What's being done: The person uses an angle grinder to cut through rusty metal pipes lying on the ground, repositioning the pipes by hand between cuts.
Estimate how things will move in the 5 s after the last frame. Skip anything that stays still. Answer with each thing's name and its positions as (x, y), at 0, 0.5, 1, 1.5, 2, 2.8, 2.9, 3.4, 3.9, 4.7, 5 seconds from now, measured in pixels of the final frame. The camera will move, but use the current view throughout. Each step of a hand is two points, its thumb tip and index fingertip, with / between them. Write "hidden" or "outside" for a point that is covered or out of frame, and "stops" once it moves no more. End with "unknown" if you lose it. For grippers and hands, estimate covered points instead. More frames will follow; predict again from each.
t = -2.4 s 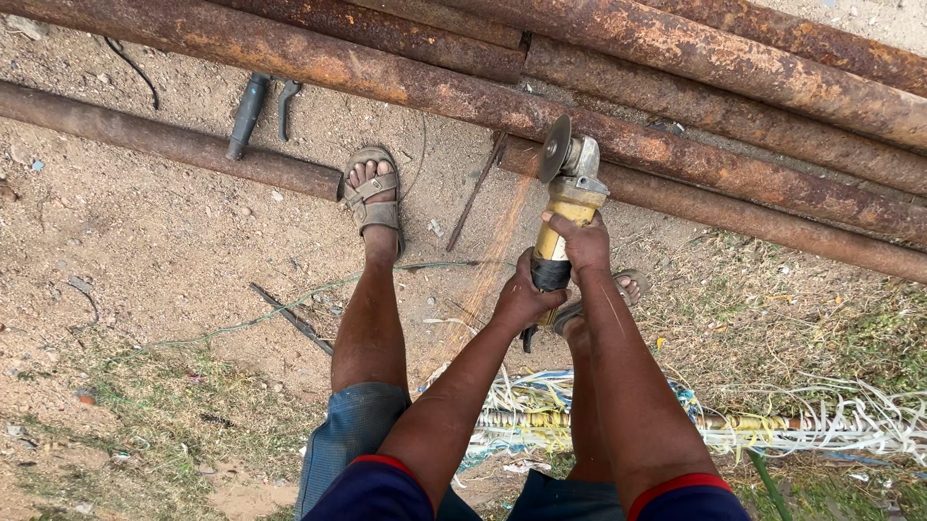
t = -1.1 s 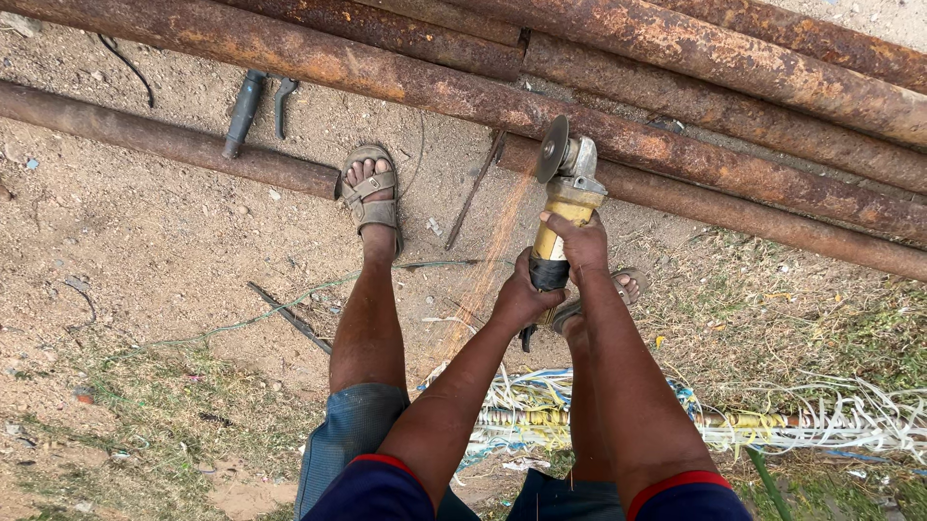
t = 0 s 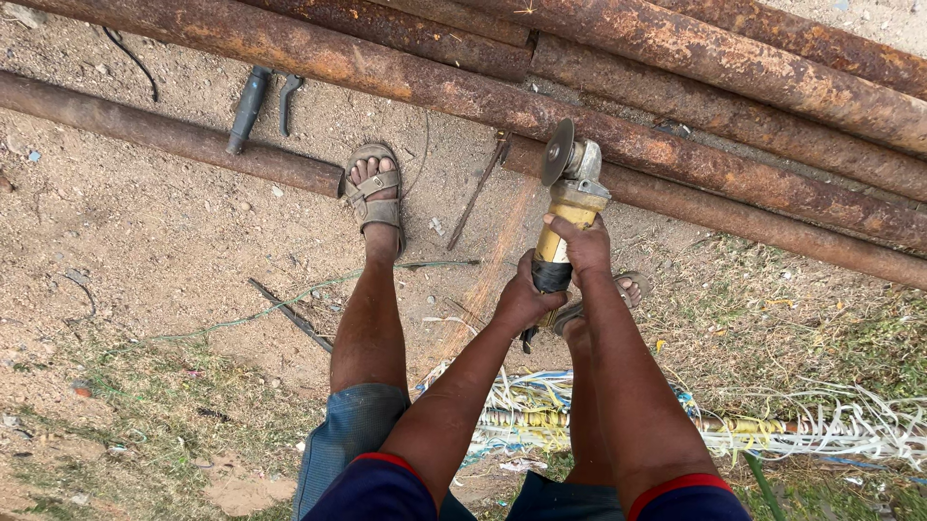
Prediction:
yellow angle grinder: (565, 220) (567, 220) (567, 221) (563, 222) (563, 223) (562, 224) (561, 224) (564, 226) (540, 222) (563, 229) (562, 229)
left hand: (567, 300)/(531, 248) (566, 302)/(532, 250) (565, 303)/(531, 250) (563, 303)/(529, 253) (564, 302)/(532, 252) (563, 303)/(529, 250) (562, 303)/(529, 253) (561, 304)/(531, 257) (542, 301)/(532, 271) (561, 305)/(532, 259) (563, 304)/(531, 256)

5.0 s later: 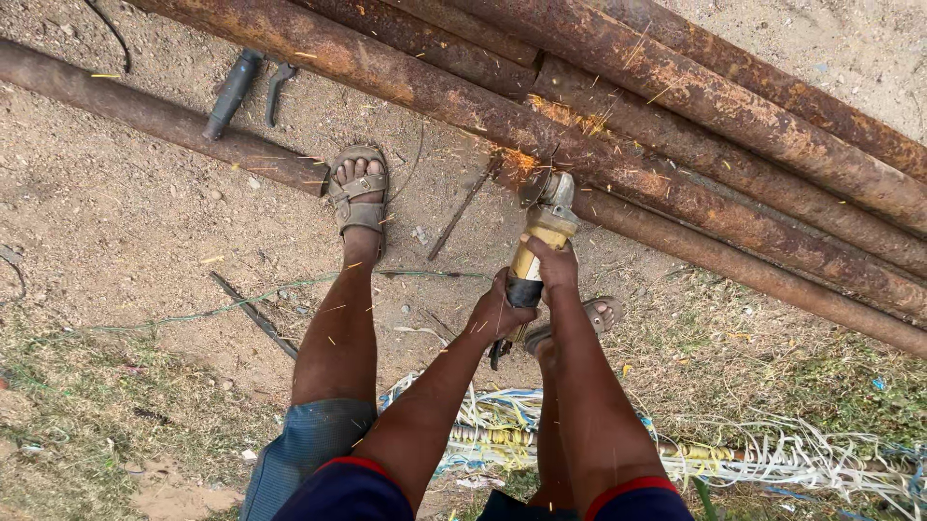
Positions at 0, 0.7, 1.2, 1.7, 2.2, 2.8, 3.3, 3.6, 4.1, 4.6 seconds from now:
yellow angle grinder: (542, 242) (548, 241) (567, 222) (572, 223) (572, 220) (574, 220) (577, 217) stops
left hand: (538, 315)/(509, 266) (542, 320)/(514, 266) (569, 305)/(532, 255) (570, 304)/(534, 257) (571, 303)/(536, 256) (573, 303)/(536, 255) (577, 302)/(537, 255) (576, 302)/(538, 254) (580, 300)/(541, 253) (581, 298)/(548, 255)
right hand: (526, 240)/(537, 232) (532, 240)/(548, 232) (555, 221)/(568, 211) (560, 222)/(568, 218) (559, 221)/(571, 217) (560, 220)/(574, 214) (562, 216)/(578, 208) stops

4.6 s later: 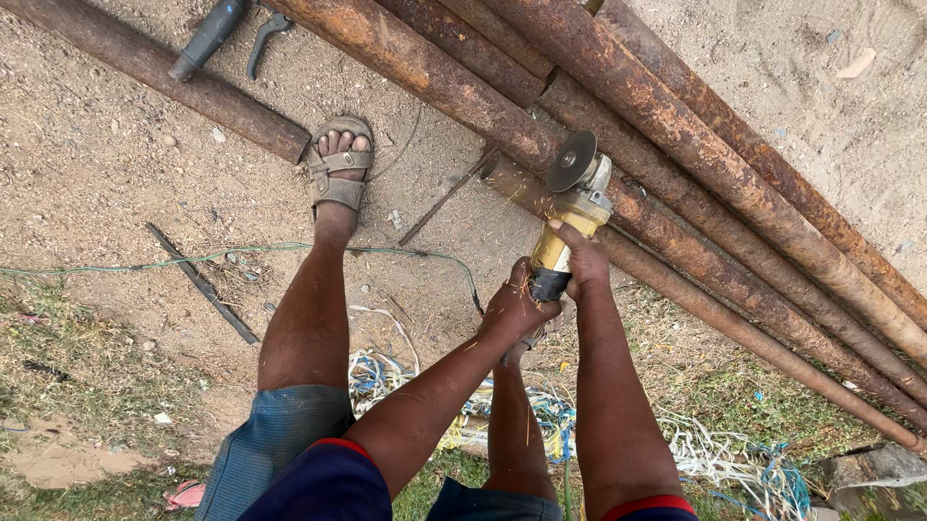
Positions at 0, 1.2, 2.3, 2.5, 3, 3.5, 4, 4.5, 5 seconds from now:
yellow angle grinder: (568, 227) (566, 217) (535, 346) (523, 351) (525, 331) (515, 344) (523, 350) (521, 338) (522, 332)
long rusty metal pipe: (523, 139) (523, 139) (499, 117) (487, 121) (490, 118) (478, 118) (470, 114) (452, 130) (459, 112)
left hand: (562, 311)/(532, 264) (564, 301)/(525, 251) (485, 144)/(520, 78) (476, 141)/(483, 105) (479, 123)/(501, 97) (470, 145)/(491, 86) (455, 137)/(483, 80) (442, 136)/(461, 100) (452, 113)/(475, 79)
right hand: (556, 226)/(565, 219) (555, 216)/(560, 218) (549, 355)/(532, 313) (540, 358)/(517, 317) (536, 343)/(515, 304) (534, 348)/(513, 309) (541, 351)/(517, 310) (534, 346)/(513, 309) (533, 335)/(519, 297)

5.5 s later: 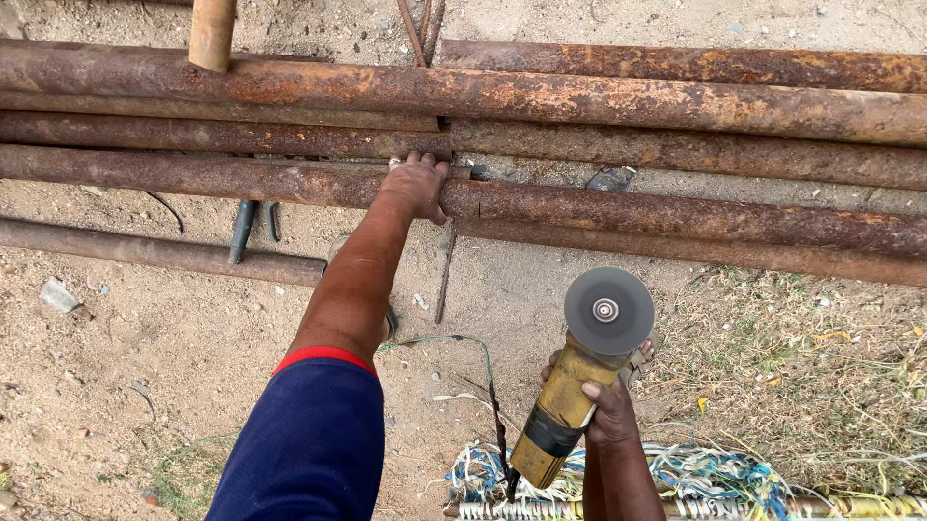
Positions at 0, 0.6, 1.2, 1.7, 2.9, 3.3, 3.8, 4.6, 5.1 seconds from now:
yellow angle grinder: (575, 384) (574, 379) (593, 402) (647, 419) (671, 420) (662, 407) (664, 406) (692, 421) (648, 403)
long rusty metal pipe: (455, 198) (440, 197) (437, 189) (424, 164) (401, 164) (410, 182) (402, 177) (415, 194) (420, 178)
left hand: (441, 228)/(441, 171) (428, 225)/(433, 173) (469, 236)/(453, 175) (601, 212)/(587, 149) (622, 205)/(624, 158) (624, 225)/(629, 182) (622, 216)/(633, 172) (621, 206)/(638, 179) (630, 214)/(642, 165)
right hand: (583, 385)/(567, 343) (587, 382)/(569, 338) (612, 406)/(585, 359) (671, 425)/(636, 371) (704, 433)/(668, 372) (685, 424)/(648, 367) (692, 425)/(655, 367) (714, 440)/(684, 371) (665, 418)/(625, 372)

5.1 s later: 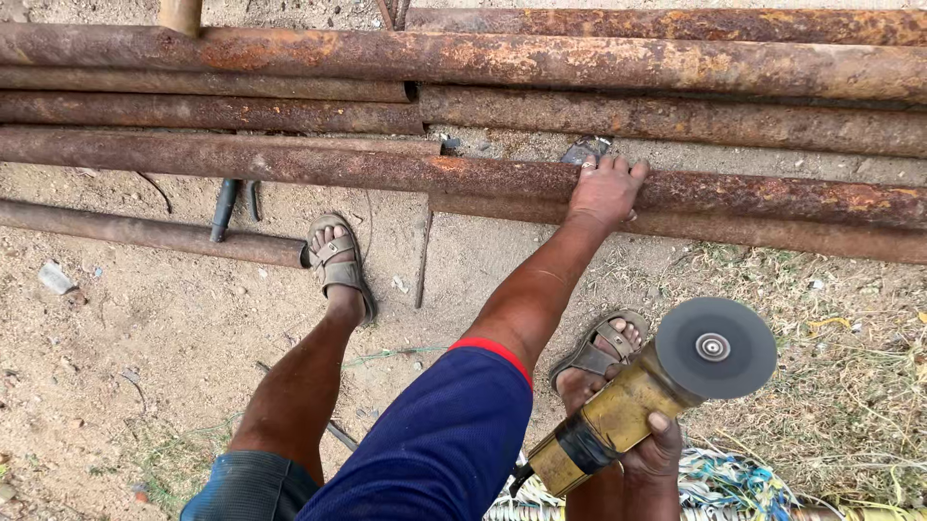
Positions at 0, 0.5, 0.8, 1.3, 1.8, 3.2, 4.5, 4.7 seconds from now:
yellow angle grinder: (637, 402) (636, 400) (620, 383) (521, 311) (512, 281) (514, 276) stops
left hand: (628, 210)/(641, 159) (636, 212)/(646, 156) (611, 284)/(603, 226) (525, 382)/(507, 326) (521, 363)/(497, 306) stops
right hand: (653, 417)/(617, 370) (657, 413)/(634, 362) (638, 390)/(613, 349) (510, 307)/(529, 289) (498, 277)/(521, 267) (495, 278)/(523, 265) stops

